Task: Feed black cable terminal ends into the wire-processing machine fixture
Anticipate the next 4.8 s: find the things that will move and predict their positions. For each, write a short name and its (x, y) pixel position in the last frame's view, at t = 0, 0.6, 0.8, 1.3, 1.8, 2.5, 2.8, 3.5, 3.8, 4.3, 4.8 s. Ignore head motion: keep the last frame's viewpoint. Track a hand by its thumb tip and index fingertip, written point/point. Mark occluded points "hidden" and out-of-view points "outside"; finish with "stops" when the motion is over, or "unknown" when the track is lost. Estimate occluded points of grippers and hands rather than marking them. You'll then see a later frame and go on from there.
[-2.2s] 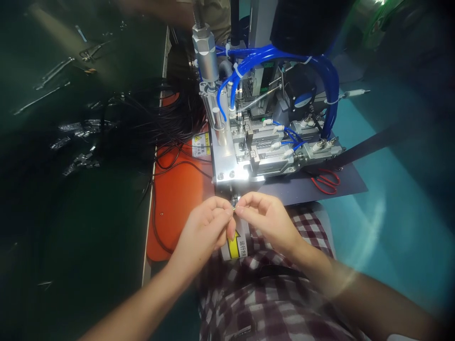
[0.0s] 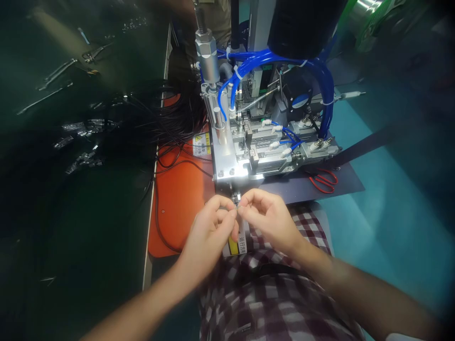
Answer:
black cable with stripped end: (162, 237) (164, 235) (163, 235) (162, 236) (165, 224) (165, 229) (165, 229) (166, 229) (166, 229) (165, 231) (160, 230)
left hand: (236, 210)/(234, 216) (235, 206)/(233, 216) (235, 206)/(233, 217) (237, 206)/(238, 211) (240, 198)/(238, 207) (237, 202)/(237, 205) (241, 201)/(239, 203) (239, 201)/(237, 205) (237, 200)/(235, 208) (240, 200)/(236, 208) (229, 202)/(238, 201)
right hand: (239, 212)/(242, 214) (237, 206)/(243, 213) (239, 205)/(242, 211) (240, 202)/(246, 212) (241, 200)/(244, 203) (242, 199)/(248, 206) (243, 196)/(248, 204) (240, 200)/(247, 206) (239, 200)/(245, 208) (243, 200)/(244, 207) (244, 192)/(250, 200)

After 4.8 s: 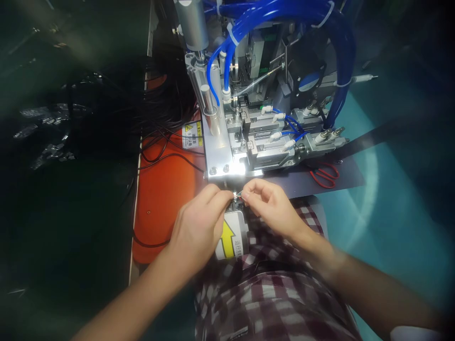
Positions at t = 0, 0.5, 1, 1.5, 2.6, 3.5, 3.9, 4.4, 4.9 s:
black cable with stripped end: (139, 241) (143, 236) (142, 235) (143, 234) (144, 232) stops

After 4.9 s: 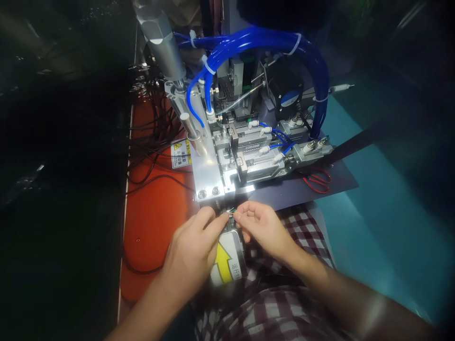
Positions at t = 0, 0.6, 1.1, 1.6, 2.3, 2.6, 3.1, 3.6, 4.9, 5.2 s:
right hand: (234, 214)/(239, 220) (234, 212)/(238, 217) (234, 212)/(238, 218) (236, 214)/(239, 219) (231, 210)/(235, 217) (231, 210)/(236, 216) (233, 212)/(237, 217) (235, 214)/(237, 219) (230, 207)/(236, 218) (230, 206)/(238, 217)

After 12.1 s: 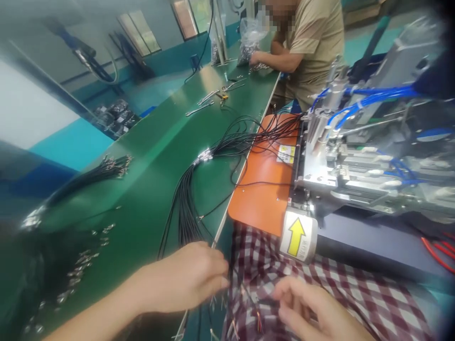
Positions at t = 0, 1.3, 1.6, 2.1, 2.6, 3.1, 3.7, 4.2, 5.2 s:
tied bundle of black cables: (204, 156) hidden (200, 147) (207, 140) (208, 145) stops
black cable with stripped end: hidden (256, 188) (254, 186) (265, 195) (254, 184) (273, 178) (270, 173) (268, 175) (264, 173)
right hand: (279, 311)/(272, 308) (263, 224)/(257, 233) (261, 223)/(256, 233) (286, 237)/(272, 241) (313, 234)/(308, 213) (323, 205)/(322, 214) (316, 198)/(312, 202) (320, 197)/(314, 203) (312, 199)/(309, 204)

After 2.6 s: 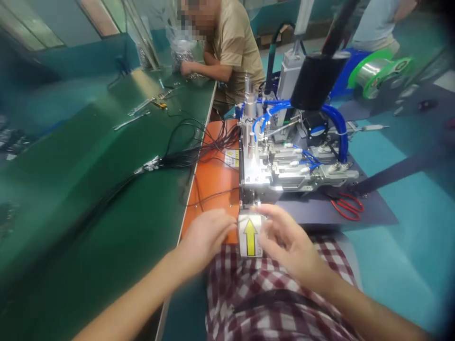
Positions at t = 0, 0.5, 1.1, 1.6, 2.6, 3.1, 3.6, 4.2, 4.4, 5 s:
black cable with stripped end: (200, 205) (218, 193) (214, 188) (213, 191) (209, 190) (210, 190) stops
left hand: (236, 232)/(239, 231) (257, 218)/(257, 221) (253, 205)/(252, 214) (251, 210)/(246, 216) (249, 212)/(244, 217) (251, 208)/(249, 207) (252, 201)/(251, 204) (251, 204)/(250, 210) (251, 204)/(250, 210) (252, 208)/(250, 211)
right hand: (261, 239)/(254, 219) (263, 207)/(265, 216) (259, 202)/(256, 206) (261, 200)/(258, 206) (253, 205)/(253, 210) (254, 202)/(255, 211) (255, 207)/(257, 214) (254, 205)/(256, 208) (252, 205)/(255, 209) (253, 201)/(257, 209)

